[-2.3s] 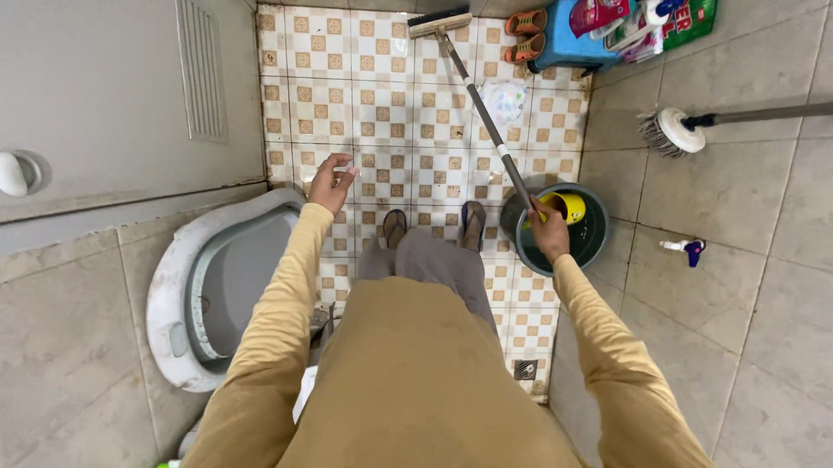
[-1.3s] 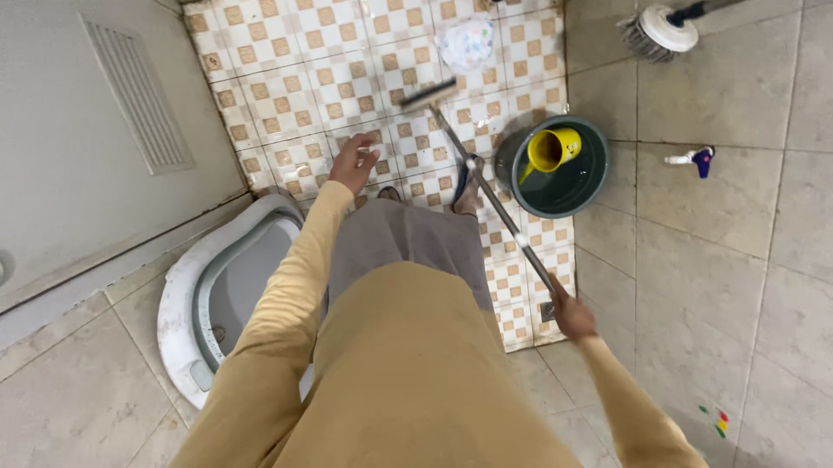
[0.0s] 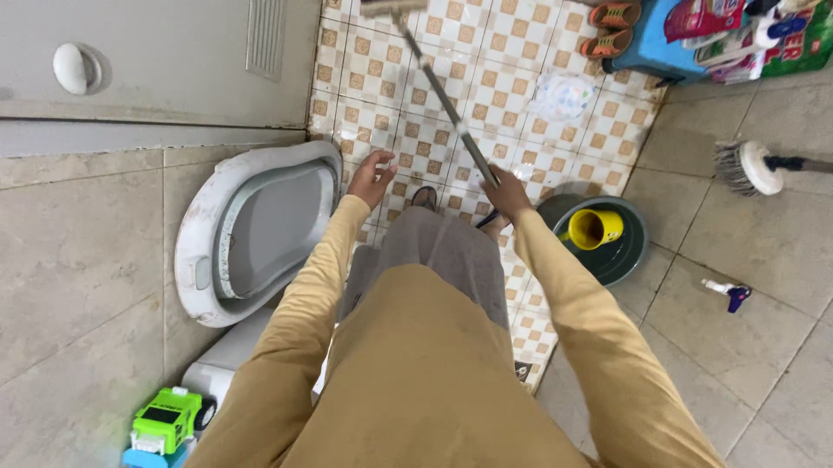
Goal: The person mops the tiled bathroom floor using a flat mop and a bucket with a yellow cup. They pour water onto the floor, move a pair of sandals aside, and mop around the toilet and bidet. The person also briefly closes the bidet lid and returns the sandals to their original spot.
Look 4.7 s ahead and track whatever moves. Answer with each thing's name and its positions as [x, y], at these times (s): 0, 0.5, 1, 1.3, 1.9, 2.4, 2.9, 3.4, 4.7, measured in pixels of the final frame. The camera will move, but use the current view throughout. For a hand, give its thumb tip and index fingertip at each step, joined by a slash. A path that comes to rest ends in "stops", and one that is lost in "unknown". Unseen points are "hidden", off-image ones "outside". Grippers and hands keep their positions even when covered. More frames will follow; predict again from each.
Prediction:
long-handled flat mop: [442, 97] [423, 103] [393, 80] [394, 82] [411, 131] [422, 118] [487, 82] [412, 117] [552, 74]
left hand: [396, 166]/[394, 156] [416, 163]/[416, 153] [427, 189]/[425, 179] [412, 174]/[409, 164] [498, 140]/[487, 156] [513, 116]/[488, 141] [584, 63]/[559, 83] [501, 103]/[475, 127] [646, 61]/[620, 80]
right hand: [477, 182]/[480, 166] [488, 207]/[491, 192] [460, 168]/[457, 144] [465, 165]/[459, 136] [546, 185]/[549, 186] [552, 150]/[548, 141] [686, 75]/[659, 65] [560, 131]/[542, 120] [767, 86]/[736, 71]

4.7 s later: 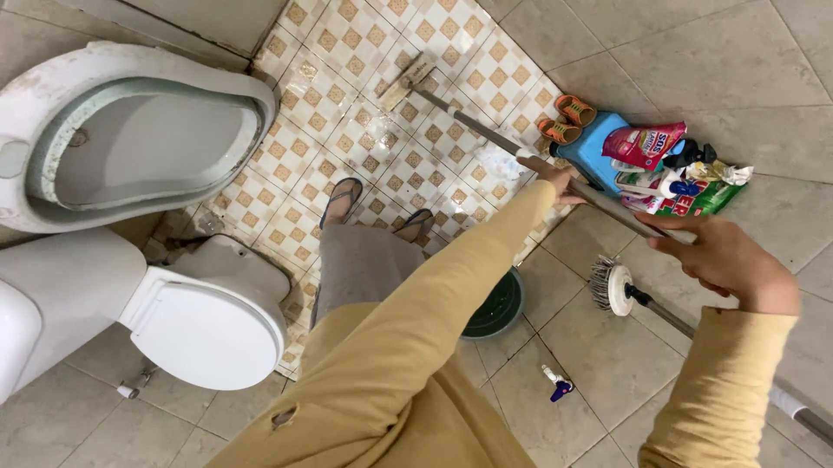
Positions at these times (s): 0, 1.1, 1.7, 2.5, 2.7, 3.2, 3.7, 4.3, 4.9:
long-handled flat mop: [495, 137] [428, 39] [520, 46] [522, 45] [571, 119] [545, 77] outside [559, 181] [396, 125]
left hand: [575, 166]/[552, 171] [514, 102]/[491, 118] [586, 103]/[579, 111] [579, 127]/[557, 156] [613, 210]/[601, 224] [586, 159]/[552, 156] [447, 82]/[418, 55] [612, 244]/[595, 248] [455, 157]/[412, 142]
right hand: [642, 239]/[627, 214] [536, 153]/[523, 145] [663, 143]/[651, 124] [632, 155]/[623, 150] [671, 247]/[665, 235] [649, 204]/[640, 187] [477, 133]/[475, 115] [690, 329]/[677, 312] [508, 240]/[502, 210]

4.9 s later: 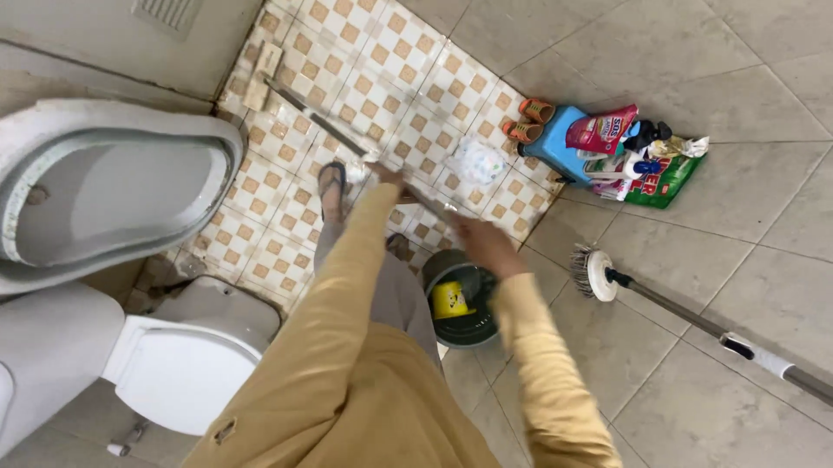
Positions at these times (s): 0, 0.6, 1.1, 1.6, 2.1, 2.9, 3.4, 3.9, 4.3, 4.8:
long-handled flat mop: [342, 139] [474, 192] [312, 159] [429, 209] [362, 192] [355, 167] [473, 222] [459, 158] [421, 97] [558, 202]
left hand: [413, 164]/[368, 154] [554, 225]/[553, 242] [391, 180]/[350, 180] [516, 230]/[524, 253] [437, 225]/[407, 230] [423, 212]/[401, 186] [506, 259]/[504, 265] [500, 191]/[462, 164] [461, 164]/[446, 161] [593, 291]/[565, 282]
right hand: [459, 238]/[452, 209] [618, 297]/[610, 279] [428, 234]/[423, 220] [583, 287]/[579, 275] [486, 292]/[483, 278] [454, 261]/[453, 252] [596, 355]/[576, 335] [524, 274]/[513, 251] [470, 207]/[465, 190] [596, 333]/[592, 316]

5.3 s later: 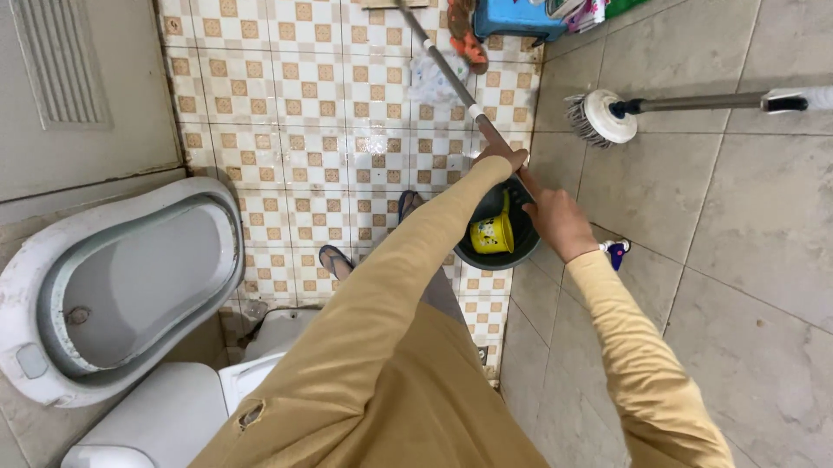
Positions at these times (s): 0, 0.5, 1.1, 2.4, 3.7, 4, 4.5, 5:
long-handled flat mop: [456, 83] [462, 166] [327, 83] [452, 150] [333, 159] [351, 150] [371, 149] [345, 148]
yellow plastic dipper cup: [492, 235] [492, 235] [492, 235] [492, 235] [492, 235] [492, 235] [511, 218] [497, 200]
left hand: [528, 156]/[482, 123] [554, 220]/[524, 213] [408, 119]/[383, 117] [589, 132]/[587, 145] [369, 160]/[364, 159] [383, 167]/[385, 154] [410, 174]/[407, 162] [388, 169]/[382, 164]
right hand: [525, 208]/[522, 173] [582, 287]/[558, 242] [434, 170]/[425, 150] [640, 168]/[635, 159] [529, 219]/[521, 216] [475, 209]/[472, 207] [492, 187]/[485, 188] [485, 207]/[479, 217]

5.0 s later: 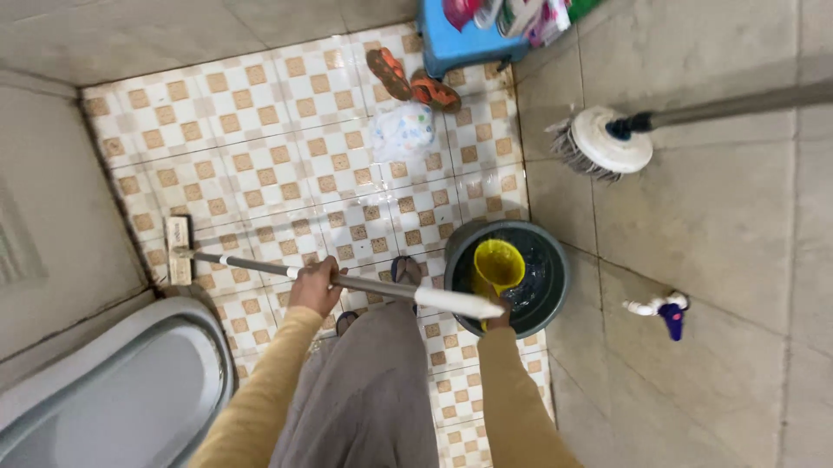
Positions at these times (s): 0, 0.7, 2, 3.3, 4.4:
long-handled flat mop: [284, 270] [170, 334] [136, 444] outside outside
yellow plastic dipper cup: [498, 266] [359, 98] [137, 129] hidden [472, 291]
left hand: [346, 280]/[336, 276] [187, 305]/[184, 314] [155, 421]/[149, 426] outside outside
right hand: [485, 283]/[482, 294] [354, 140]/[357, 134] [184, 225]/[172, 195] [306, 254]/[310, 237] unknown

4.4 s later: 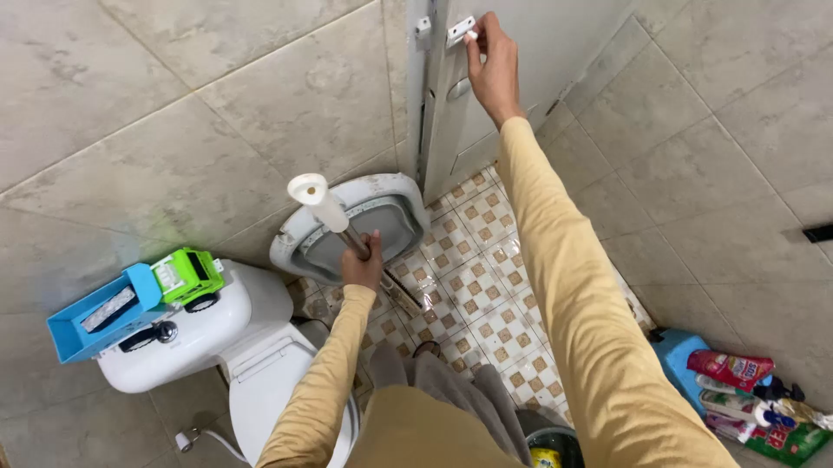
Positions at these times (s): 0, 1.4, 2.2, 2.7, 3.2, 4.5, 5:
long-handled flat mop: [363, 254] [574, 278] [680, 279] [697, 281] [678, 278] [586, 206] [522, 221]
small orange sandal: [627, 322] [627, 322] [627, 322] [627, 322] [627, 322] [586, 278] [663, 292]
small orange sandal: [626, 359] [626, 359] [626, 359] [626, 359] [618, 360] [598, 288] [663, 301]
gray door with vent and knob: [521, 78] hidden [500, 147] stops
left hand: [375, 232]/[368, 258] [600, 275]/[589, 278] [687, 285]/[690, 289] [702, 287]/[697, 287] [683, 282]/[678, 283] [598, 207]/[594, 206] [539, 223]/[540, 224]

